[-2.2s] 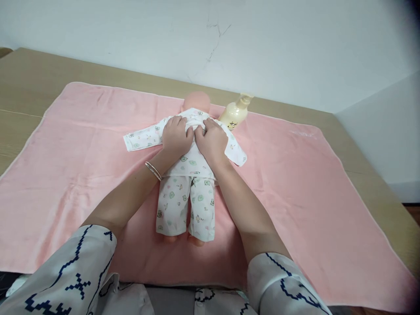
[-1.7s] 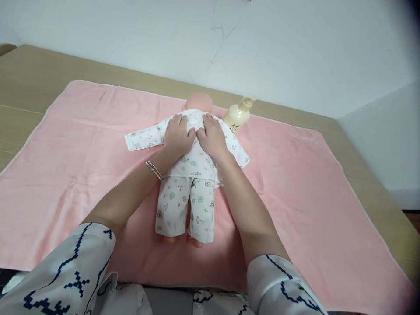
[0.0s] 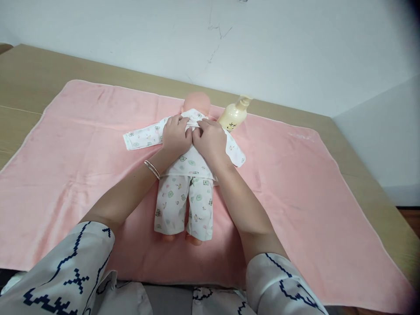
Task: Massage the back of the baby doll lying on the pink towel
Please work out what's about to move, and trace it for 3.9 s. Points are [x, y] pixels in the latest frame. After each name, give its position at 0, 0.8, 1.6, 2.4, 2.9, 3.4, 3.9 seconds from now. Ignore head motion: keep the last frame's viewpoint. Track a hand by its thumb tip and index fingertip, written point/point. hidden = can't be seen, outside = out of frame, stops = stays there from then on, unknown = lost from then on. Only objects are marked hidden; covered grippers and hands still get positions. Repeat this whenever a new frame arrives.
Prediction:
left hand: [189, 129]/[190, 122] [188, 128]/[189, 123] [190, 124]/[189, 120] [188, 130]/[189, 121] [217, 88]/[228, 88] [226, 78]/[236, 88] [197, 97]/[218, 110]
right hand: [199, 129]/[195, 128] [198, 129]/[198, 121] [200, 124]/[197, 114] [201, 123]/[197, 114] [237, 103]/[242, 83] [234, 106]/[234, 90] [230, 105]/[229, 89]

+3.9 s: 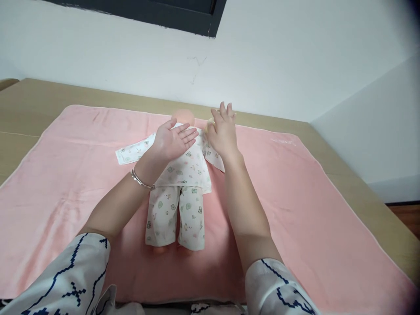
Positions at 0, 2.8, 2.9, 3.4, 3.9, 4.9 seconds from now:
left hand: [178, 116]/[198, 125] [247, 248]/[252, 178] [236, 241]/[264, 188] [168, 117]/[177, 119] [169, 130]/[175, 132] [165, 131]/[173, 133]

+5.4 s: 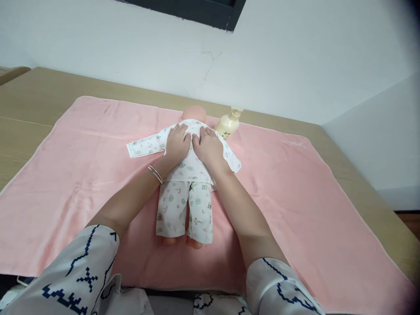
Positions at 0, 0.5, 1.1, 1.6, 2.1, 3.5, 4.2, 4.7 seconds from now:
left hand: [188, 134]/[189, 127] [189, 136]/[188, 127] [187, 137]/[188, 126] [188, 136]/[189, 131] [188, 137]/[190, 128] [188, 138]/[187, 131] [187, 137]/[187, 129] [187, 139]/[189, 139]
right hand: [196, 134]/[202, 127] [195, 137]/[194, 128] [193, 138]/[196, 125] [193, 138]/[194, 132] [194, 137]/[197, 126] [195, 139]/[196, 130] [191, 140]/[195, 127] [194, 142]/[193, 133]

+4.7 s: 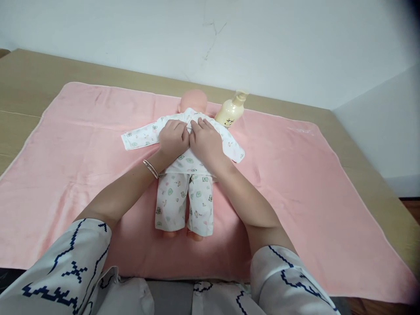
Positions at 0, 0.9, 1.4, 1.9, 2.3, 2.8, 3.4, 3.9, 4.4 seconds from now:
left hand: [185, 128]/[188, 128] [188, 124]/[187, 116] [187, 126]/[186, 123] [187, 130]/[189, 127] [188, 122]/[186, 115] [184, 122]/[186, 115] [193, 127]/[188, 116] [204, 71]/[221, 80] [209, 75]/[224, 82]
right hand: [193, 132]/[191, 121] [192, 128]/[193, 115] [192, 129]/[190, 121] [192, 132]/[190, 121] [199, 120]/[196, 111] [192, 121]/[191, 110] [209, 112]/[206, 100] [231, 103]/[242, 76] [230, 104]/[232, 85]

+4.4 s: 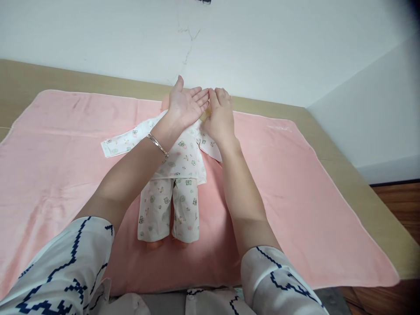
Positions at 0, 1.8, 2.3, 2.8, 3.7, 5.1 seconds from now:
left hand: [182, 80]/[200, 86] [182, 141]/[175, 103] [199, 164]/[194, 125] [141, 110]/[149, 75] [159, 124]/[165, 120] [168, 129]/[167, 118]
right hand: [206, 107]/[207, 89] [185, 141]/[165, 106] [205, 137]/[184, 92] [149, 203]/[154, 144] [172, 129]/[171, 119] [175, 130]/[174, 118]

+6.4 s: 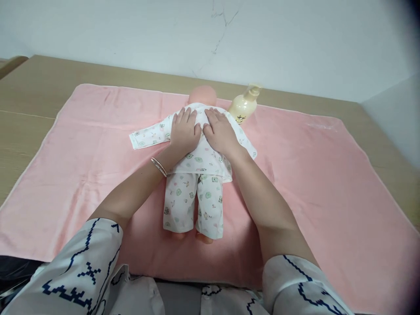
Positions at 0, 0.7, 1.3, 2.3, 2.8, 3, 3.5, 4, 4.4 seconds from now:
left hand: [200, 123]/[199, 113] [196, 122]/[196, 116] [200, 122]/[199, 113] [200, 121]/[198, 116] [198, 123]/[201, 115] [196, 124]/[197, 118] [197, 122]/[193, 113] [196, 122]/[190, 112] [197, 122]/[195, 115]
right hand: [205, 125]/[204, 111] [207, 120]/[209, 113] [208, 124]/[203, 110] [202, 121]/[199, 119] [202, 122]/[200, 111] [201, 124]/[201, 116] [203, 118]/[203, 110] [202, 119]/[209, 111] [204, 118]/[209, 116]

